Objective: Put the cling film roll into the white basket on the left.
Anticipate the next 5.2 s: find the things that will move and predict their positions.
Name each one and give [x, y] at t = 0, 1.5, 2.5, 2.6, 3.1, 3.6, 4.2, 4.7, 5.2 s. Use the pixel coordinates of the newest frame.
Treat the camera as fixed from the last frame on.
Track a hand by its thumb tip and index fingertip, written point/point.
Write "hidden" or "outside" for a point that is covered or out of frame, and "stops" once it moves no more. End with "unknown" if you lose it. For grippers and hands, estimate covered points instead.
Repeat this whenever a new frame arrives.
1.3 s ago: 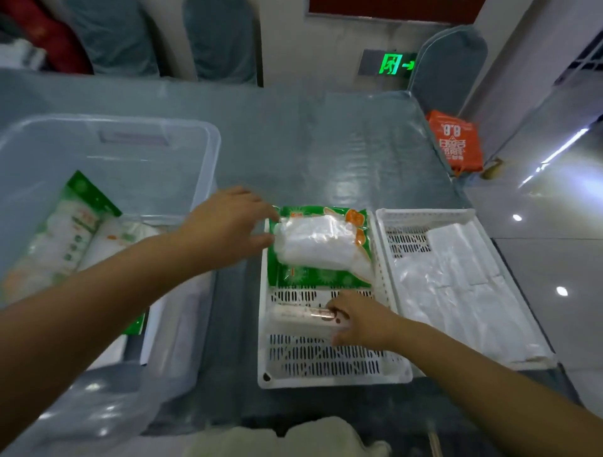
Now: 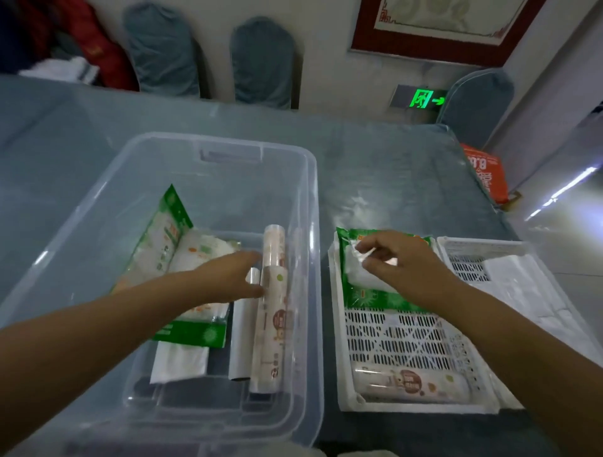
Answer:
printed cling film roll: [269, 330] [395, 346] [406, 345] stops
plain white cling film roll: [244, 325] [244, 325] [244, 323] [244, 324] [227, 263] [368, 199] [394, 300] [388, 320] [408, 327]
left hand: [267, 290]/[267, 261] [326, 207]/[336, 205] [260, 285]/[245, 269] [260, 287]/[247, 267] [233, 217]/[219, 190] [349, 167]/[319, 134] [395, 301]/[373, 272] [407, 360]/[384, 304] [406, 322]/[386, 284]
right hand: [360, 261]/[353, 249] [404, 365]/[389, 343] [300, 208]/[293, 199] [295, 216]/[289, 213] [296, 216]/[286, 216] [376, 230]/[373, 200] [418, 316]/[409, 289] [419, 334]/[405, 308] [421, 280]/[413, 261]

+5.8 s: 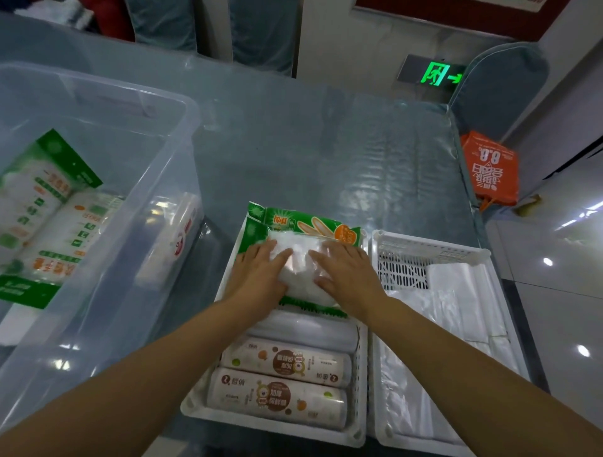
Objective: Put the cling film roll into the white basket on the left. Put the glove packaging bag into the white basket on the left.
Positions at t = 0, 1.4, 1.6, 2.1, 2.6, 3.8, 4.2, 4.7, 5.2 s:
green disposable glove packet: [38, 193] [45, 185] [59, 187] [88, 194] [100, 127] [338, 191] [327, 183] [289, 239] [290, 242]
green glove packet with white gloves showing: [300, 269] [248, 276] [248, 276] [248, 276] [248, 276] [304, 274] [303, 272] [295, 277] [293, 274]
left hand: [284, 280]/[289, 242] outside outside/[3, 221] [1, 207]/[1, 175] outside [297, 275]/[300, 229] [298, 272]/[305, 237] [280, 292]/[288, 272] [283, 274]/[297, 254]
right hand: [316, 276]/[311, 248] [31, 161]/[32, 144] [31, 149]/[40, 147] [61, 157]/[86, 183] [34, 142]/[37, 130] [382, 213]/[380, 214] [378, 203]/[371, 201] [317, 235]/[317, 238] [329, 236]/[312, 232]

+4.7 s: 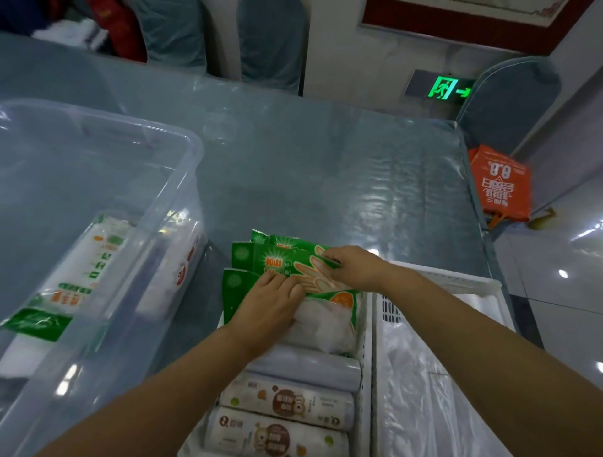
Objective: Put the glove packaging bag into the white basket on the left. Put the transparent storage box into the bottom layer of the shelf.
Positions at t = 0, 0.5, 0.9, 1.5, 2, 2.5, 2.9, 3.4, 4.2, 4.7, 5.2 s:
transparent storage box: [85, 254] [85, 254] [85, 254] [85, 254] [85, 254] [85, 254] [85, 254] [151, 273] [276, 317] outside outside
left hand: [282, 327]/[290, 307] [285, 310]/[299, 288] [288, 307]/[301, 275] [298, 320]/[315, 269] [295, 329]/[315, 280] [275, 259]/[289, 178] [10, 254]/[31, 190] outside unknown
right hand: [321, 268]/[321, 269] [332, 269]/[316, 263] [345, 257]/[330, 248] [347, 275]/[342, 272] [331, 313]/[326, 297] [326, 281]/[315, 261] [148, 263]/[152, 244] [66, 292]/[84, 288] unknown

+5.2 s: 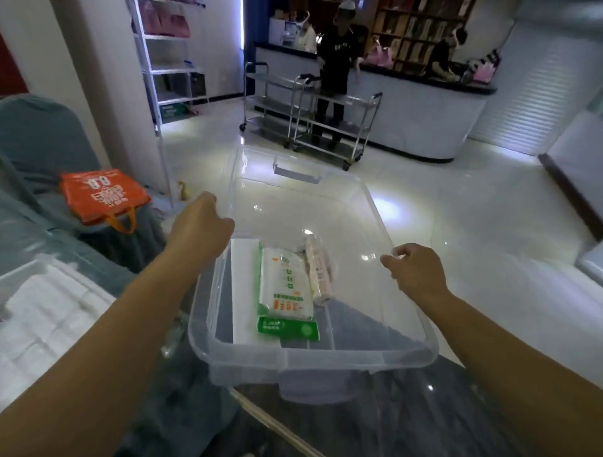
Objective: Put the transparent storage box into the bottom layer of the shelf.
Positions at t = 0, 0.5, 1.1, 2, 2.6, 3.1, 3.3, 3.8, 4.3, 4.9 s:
transparent storage box: [306, 273] [324, 224] [305, 188] [275, 137] [244, 109] [228, 96] [221, 92] [202, 82] [198, 74] [192, 72]
left hand: [223, 220]/[217, 213] [273, 175]/[272, 172] [280, 165]/[278, 164] [255, 114]/[248, 112] [226, 91]/[221, 89] [208, 78]/[204, 78] [203, 74]/[200, 74] [186, 66]/[182, 66] [183, 61]/[180, 61] [179, 62]/[177, 63]
right hand: [382, 251]/[391, 251] [371, 199]/[377, 199] [337, 154]/[339, 154] [293, 113]/[295, 113] [260, 89]/[261, 89] [240, 78]/[242, 78] [232, 75]/[235, 76] [213, 67]/[214, 67] [209, 61]/[210, 61] [200, 60]/[201, 61]

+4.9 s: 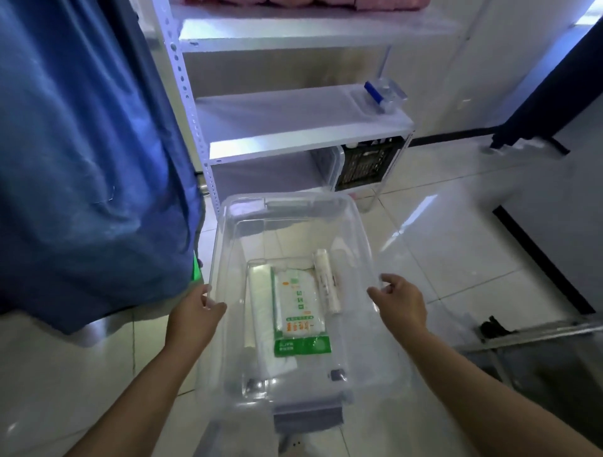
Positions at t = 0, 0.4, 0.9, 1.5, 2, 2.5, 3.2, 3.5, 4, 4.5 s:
transparent storage box: [297, 306] [280, 224] [268, 200] [260, 189] [263, 187] [263, 185] [263, 180] [263, 180] [262, 182] [255, 173]
transparent box lid: [329, 167] [329, 167] [329, 167] [329, 167] [329, 167] [322, 169] [301, 181] [284, 182] [262, 189] [255, 182]
left hand: [222, 304]/[214, 294] [229, 218]/[224, 215] [229, 199]/[228, 195] [229, 208]/[231, 208] [242, 201]/[239, 204] [278, 202]/[280, 197] [280, 174]/[281, 172] [256, 181]/[254, 177] [232, 194]/[225, 192] [229, 186]/[231, 179]
right hand: [370, 287]/[379, 275] [331, 209]/[339, 204] [306, 191]/[307, 184] [291, 176]/[296, 170] [331, 162]/[342, 158] [323, 166]/[325, 164] [279, 198]/[282, 185] [294, 182]/[298, 179] [299, 186]/[304, 184] [292, 171]/[292, 173]

